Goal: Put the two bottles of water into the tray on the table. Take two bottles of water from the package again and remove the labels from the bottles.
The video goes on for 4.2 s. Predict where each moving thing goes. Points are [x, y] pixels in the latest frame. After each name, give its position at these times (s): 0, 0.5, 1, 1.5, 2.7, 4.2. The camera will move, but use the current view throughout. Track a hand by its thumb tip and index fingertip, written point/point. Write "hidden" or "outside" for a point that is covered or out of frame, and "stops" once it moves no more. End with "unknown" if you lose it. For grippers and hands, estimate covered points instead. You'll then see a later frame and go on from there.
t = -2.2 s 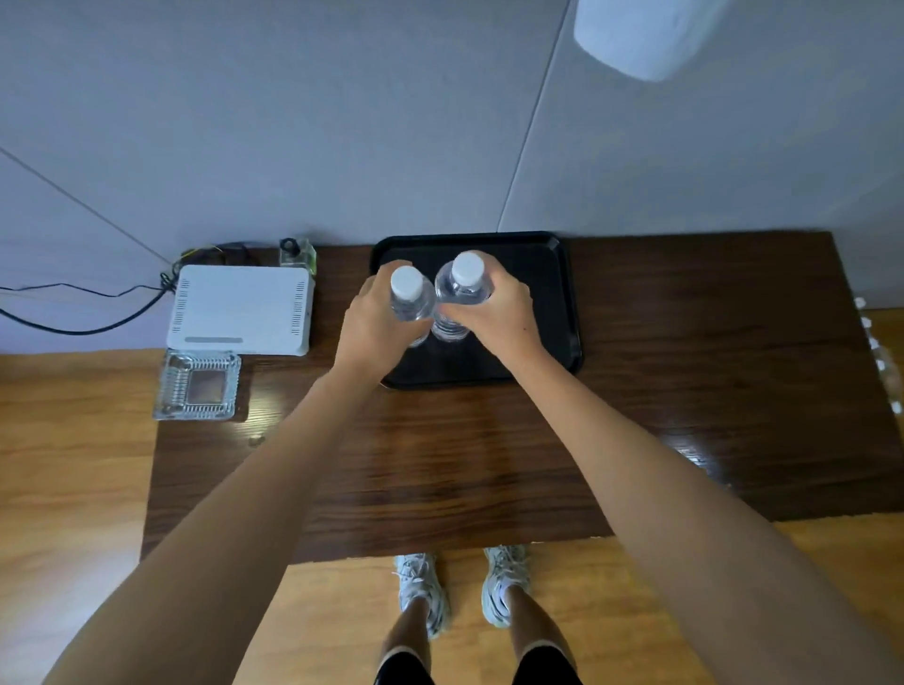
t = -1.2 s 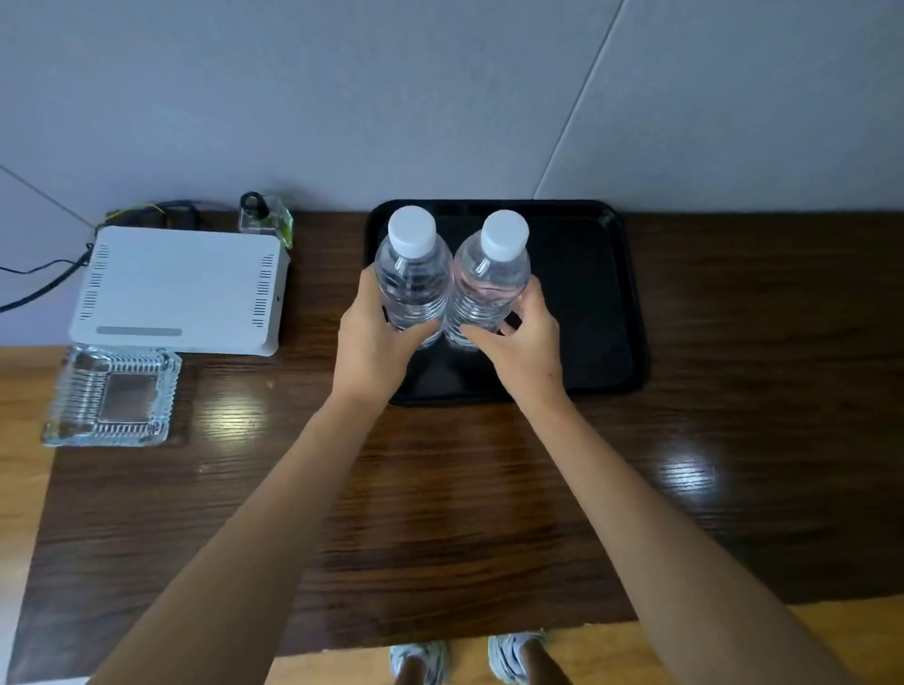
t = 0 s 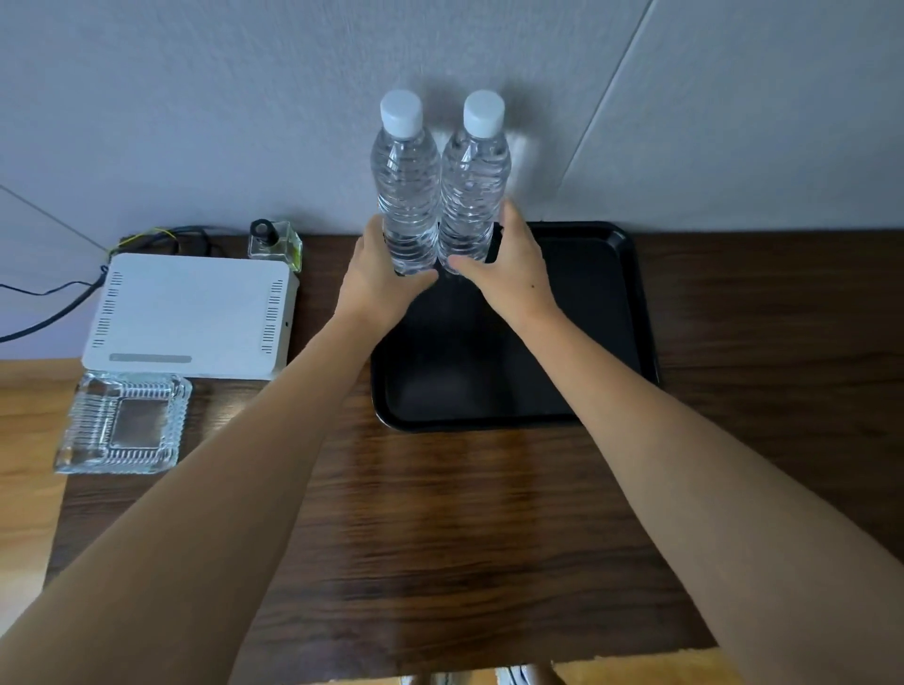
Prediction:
left hand: [435, 271]/[400, 217] [452, 452]/[415, 366] outside unknown
right hand: [448, 256]/[480, 206] [490, 440]/[531, 356] outside unknown

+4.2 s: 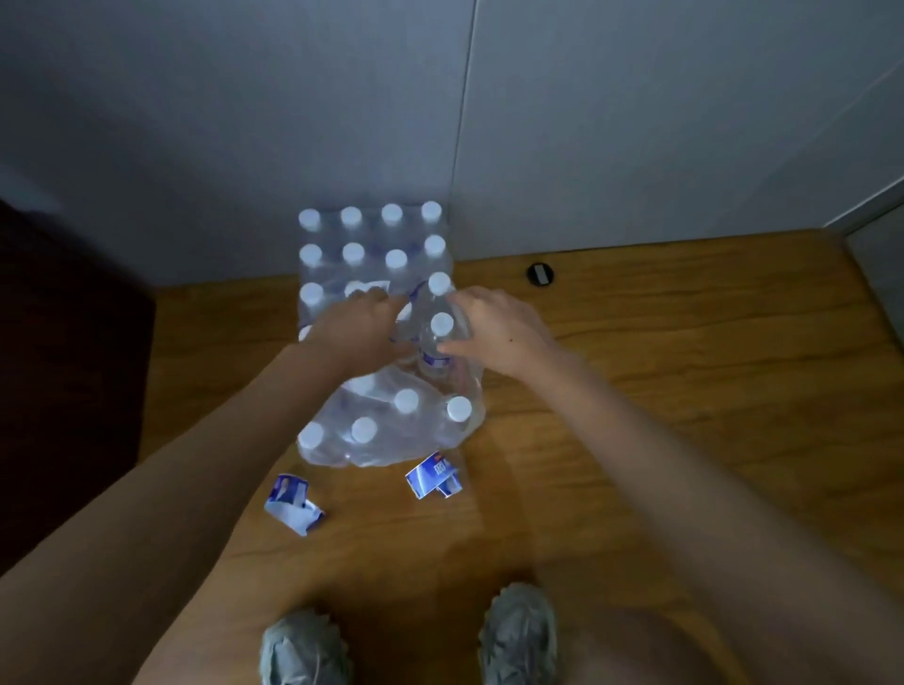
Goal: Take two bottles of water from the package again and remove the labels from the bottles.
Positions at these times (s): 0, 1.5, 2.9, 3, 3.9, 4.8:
clear water bottle with white cap: [428, 379] hidden [374, 567] [376, 569] [339, 610] [362, 588]
clear water bottle with white cap: [482, 373] hidden [415, 565] [414, 565] [389, 621] [389, 621]
blue plastic bottle label: [429, 397] hidden hidden [379, 584] [340, 611] [357, 561]
blue plastic bottle label: [479, 390] hidden hidden [416, 566] [395, 601] [395, 601]

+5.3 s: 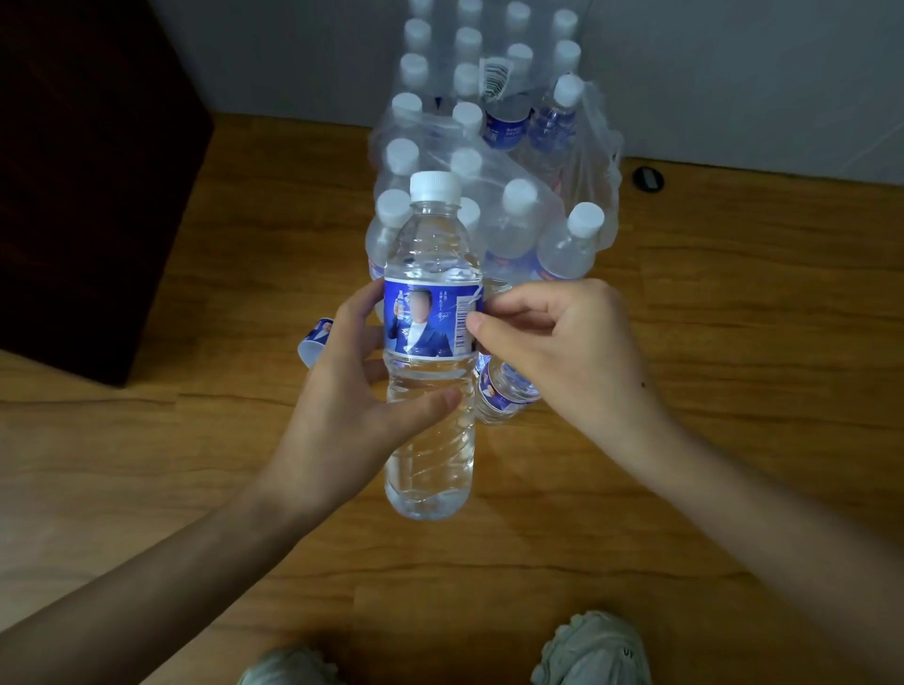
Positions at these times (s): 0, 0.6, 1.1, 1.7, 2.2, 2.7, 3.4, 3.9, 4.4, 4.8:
clear water bottle with white cap: [431, 353] [426, 349] [425, 327] [437, 342] [483, 338] [504, 331] [513, 326] [514, 324] [497, 289] [460, 293]
blue plastic bottle label: [431, 319] [422, 313] [419, 287] [427, 303] [469, 301] [469, 300] [457, 308] [460, 309] [342, 340] [341, 353]
left hand: [464, 404]/[400, 275] [461, 394]/[393, 274] [459, 381]/[397, 250] [477, 392]/[402, 269] [424, 328]/[397, 237] [461, 304]/[436, 296] [473, 299]/[445, 285] [493, 313]/[461, 326] [359, 332]/[349, 298] [438, 315]/[410, 222]
right hand: [466, 320]/[463, 317] [481, 309]/[479, 319] [496, 293]/[506, 305] [414, 365]/[441, 302] [460, 379]/[466, 316] [475, 367]/[490, 297] [471, 349]/[515, 289] [458, 340]/[505, 279] [462, 343]/[500, 267] [433, 362]/[473, 277]

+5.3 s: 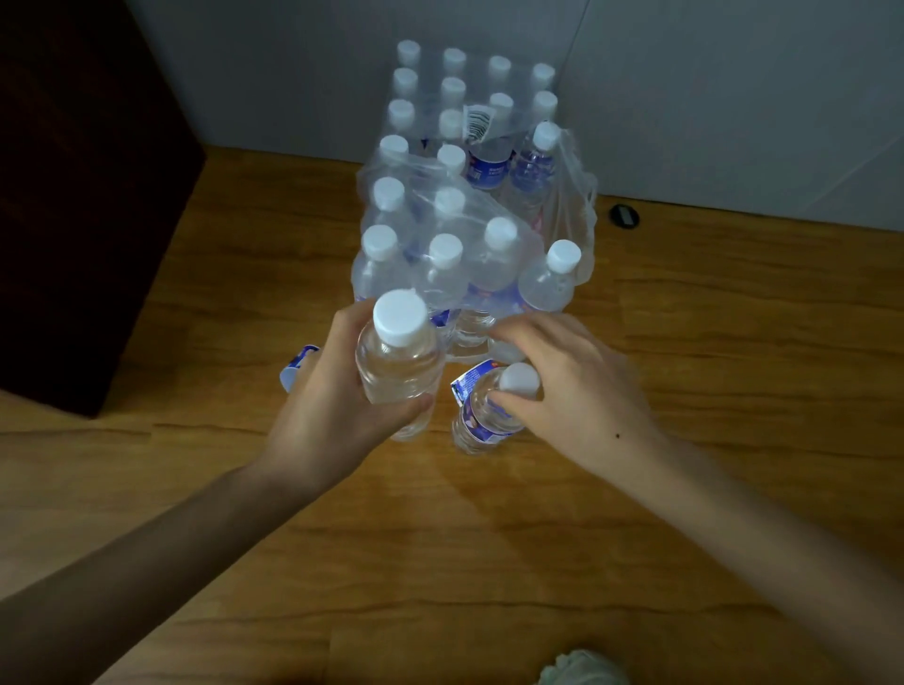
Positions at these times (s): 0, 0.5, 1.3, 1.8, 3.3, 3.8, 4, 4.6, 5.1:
clear water bottle with white cap: [401, 367] [410, 403] [394, 408] [394, 408] [394, 408] hidden hidden hidden hidden
clear water bottle with white cap: [492, 412] [493, 412] [528, 408] [503, 424] [470, 410] [463, 398] stops
blue plastic bottle label: [321, 405] [318, 434] stops
blue plastic bottle label: [482, 427] [485, 426] [523, 414] [497, 383] [467, 383] [461, 380] stops
left hand: [442, 403]/[396, 300] [433, 428]/[401, 360] [551, 461]/[527, 352] [555, 423]/[523, 374] [532, 430]/[470, 353] [532, 423]/[457, 340] [528, 428]/[461, 352] [511, 426]/[460, 360] [516, 419]/[456, 351]
right hand: [488, 393]/[486, 333] [493, 392]/[511, 377] [527, 305]/[544, 302] [511, 381]/[526, 360] [497, 389]/[514, 393] [498, 387]/[501, 406] [504, 391]/[505, 406] [483, 408]/[498, 408] [496, 401]/[500, 410]

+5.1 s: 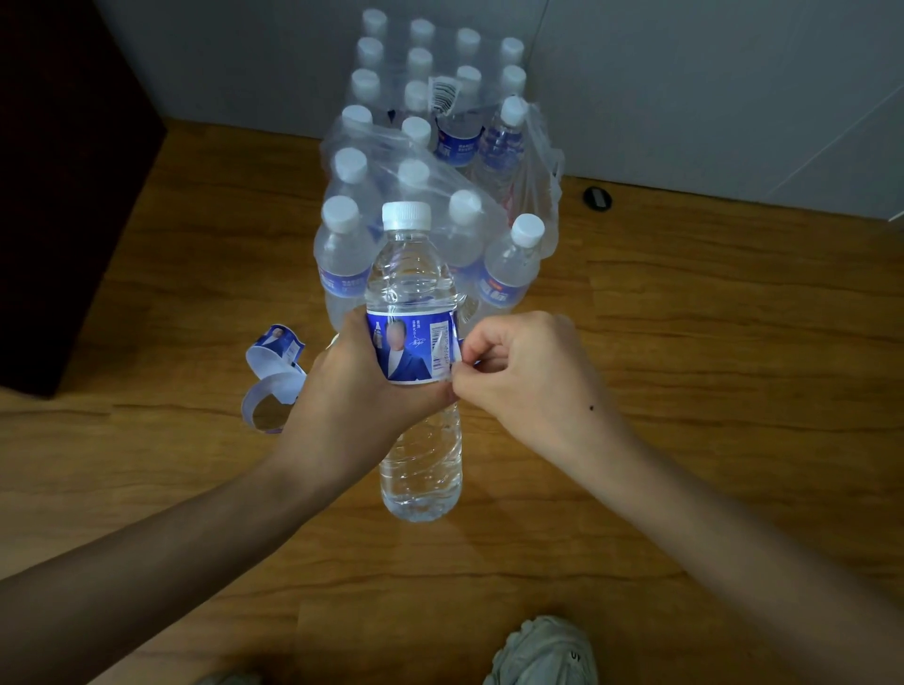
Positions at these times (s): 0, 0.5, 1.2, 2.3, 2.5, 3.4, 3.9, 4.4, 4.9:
clear water bottle with white cap: [415, 367] [419, 365] [413, 355] [419, 345] [420, 341] [426, 331] [424, 337] [419, 338] [434, 349]
blue plastic bottle label: [414, 346] [418, 341] [414, 336] [412, 323] [418, 330] [420, 322] [419, 323] [416, 323] [432, 335]
left hand: [471, 384]/[413, 319] [477, 384]/[429, 319] [467, 370]/[401, 312] [467, 371]/[431, 300] [489, 381]/[428, 289] [488, 380]/[439, 289] [476, 384]/[441, 299] [467, 387]/[436, 306] [483, 405]/[454, 310]
right hand: [453, 368]/[455, 376] [448, 373]/[459, 371] [445, 352]/[447, 374] [474, 357]/[474, 362] [470, 331]/[475, 348] [488, 342]/[494, 346] [500, 324]/[518, 291] [469, 328]/[473, 339] [470, 334]/[488, 328]

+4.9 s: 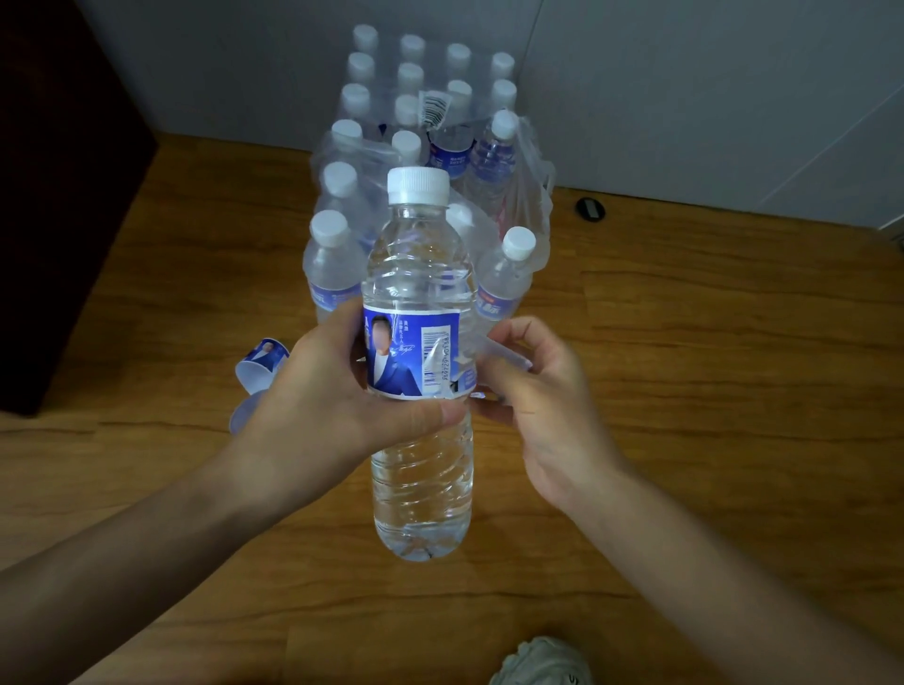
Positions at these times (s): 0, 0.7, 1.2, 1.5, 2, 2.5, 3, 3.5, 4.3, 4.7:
clear water bottle with white cap: [420, 370] [417, 361] [415, 363] [448, 359] [499, 398] [518, 383] [491, 379] [482, 386] [510, 354] [545, 344]
blue plastic bottle label: [420, 353] [417, 341] [415, 343] [448, 345] [497, 383] [451, 343] [445, 337] [436, 331] [439, 362] [399, 390]
left hand: [470, 428]/[441, 329] [479, 404]/[438, 304] [463, 389]/[417, 318] [496, 419]/[459, 306] [462, 360]/[466, 328] [404, 331]/[383, 337] [492, 344]/[468, 358] [447, 327]/[466, 335] [448, 363]/[437, 383] [411, 394]/[398, 374]
right hand: [459, 351]/[478, 344] [527, 358]/[526, 337] [398, 380]/[411, 316] [410, 378]/[432, 305] [509, 419]/[460, 339] [539, 374]/[531, 340] [464, 359]/[473, 296] [481, 392]/[459, 305] [459, 369]/[519, 247] [503, 374]/[567, 249]

